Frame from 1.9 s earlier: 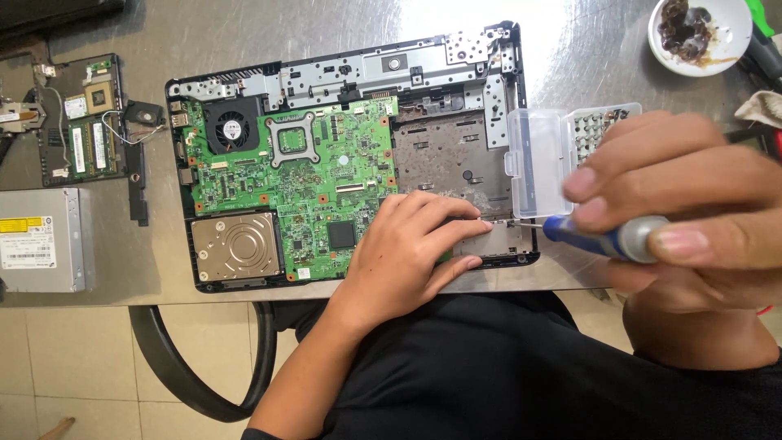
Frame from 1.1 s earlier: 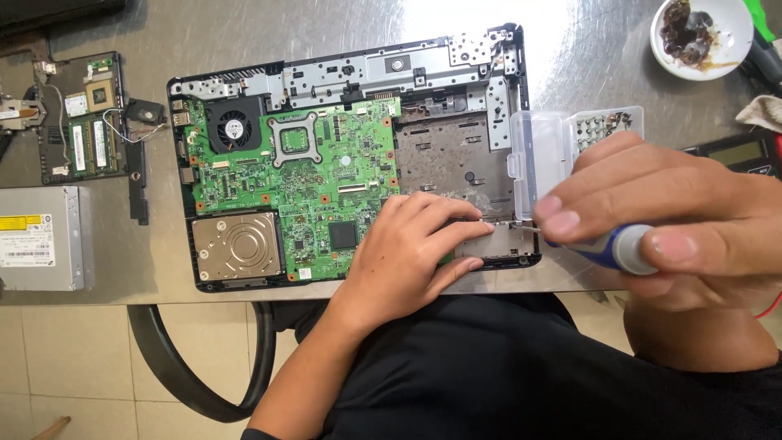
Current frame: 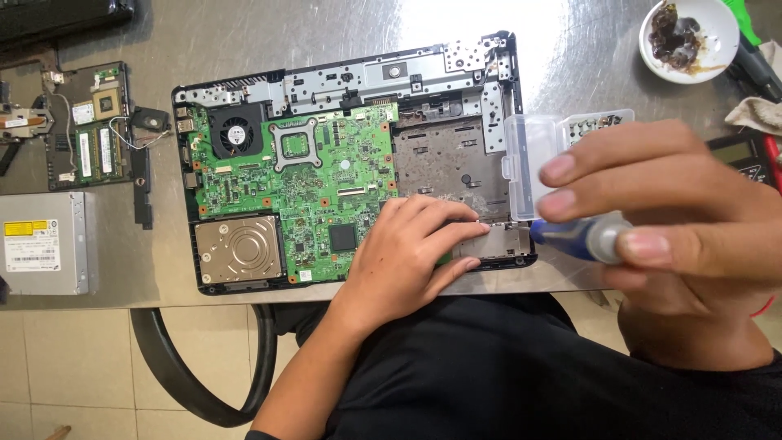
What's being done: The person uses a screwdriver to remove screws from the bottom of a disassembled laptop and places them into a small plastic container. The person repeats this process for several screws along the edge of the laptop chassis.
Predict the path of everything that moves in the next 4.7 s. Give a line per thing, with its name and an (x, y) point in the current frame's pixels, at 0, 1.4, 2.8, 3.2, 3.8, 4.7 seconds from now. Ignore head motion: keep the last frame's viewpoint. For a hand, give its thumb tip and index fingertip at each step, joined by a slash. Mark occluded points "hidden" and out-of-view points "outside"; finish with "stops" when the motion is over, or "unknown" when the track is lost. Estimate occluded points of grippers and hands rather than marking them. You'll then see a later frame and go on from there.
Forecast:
blue and grey screwdriver: (574, 235) hidden (781, 139) (777, 153) (773, 147) (778, 144)
left hand: (480, 259)/(484, 228) (496, 276)/(506, 226) (503, 270)/(529, 244) (498, 270)/(510, 242) (498, 268)/(506, 231) (502, 270)/(511, 226)

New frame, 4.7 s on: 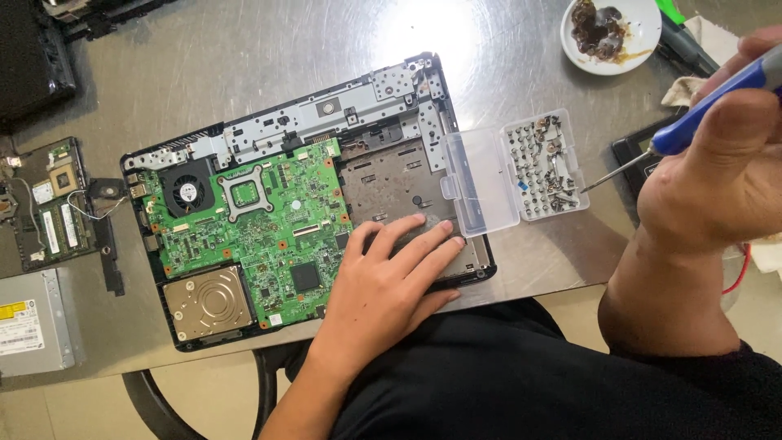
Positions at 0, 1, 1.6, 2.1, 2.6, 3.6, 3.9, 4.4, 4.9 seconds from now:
blue and grey screwdriver: (678, 136) (682, 150) (645, 147) (639, 144) (664, 150) (630, 147) (630, 147) (632, 147) (641, 147)
left hand: (458, 285)/(457, 242) (441, 289)/(407, 252) stops
right hand: (753, 107)/outside (765, 117)/(713, 149) (702, 96)/(700, 77) (681, 99)/(747, 43) (763, 98)/(719, 86) (678, 112)/(697, 77) (679, 115)/(700, 80) (690, 114)/(706, 80) (711, 114)/(723, 75)

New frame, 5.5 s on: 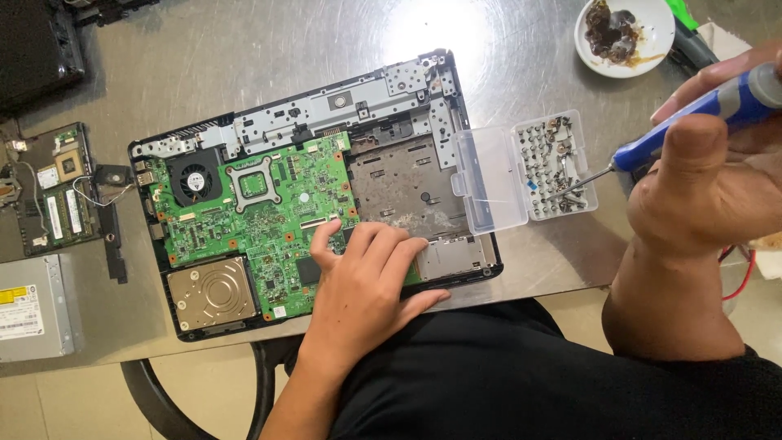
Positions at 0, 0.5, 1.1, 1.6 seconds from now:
right hand: (698, 111)/(715, 83) (702, 115)/(718, 84) (713, 113)/(727, 84) (719, 116)/(737, 80)

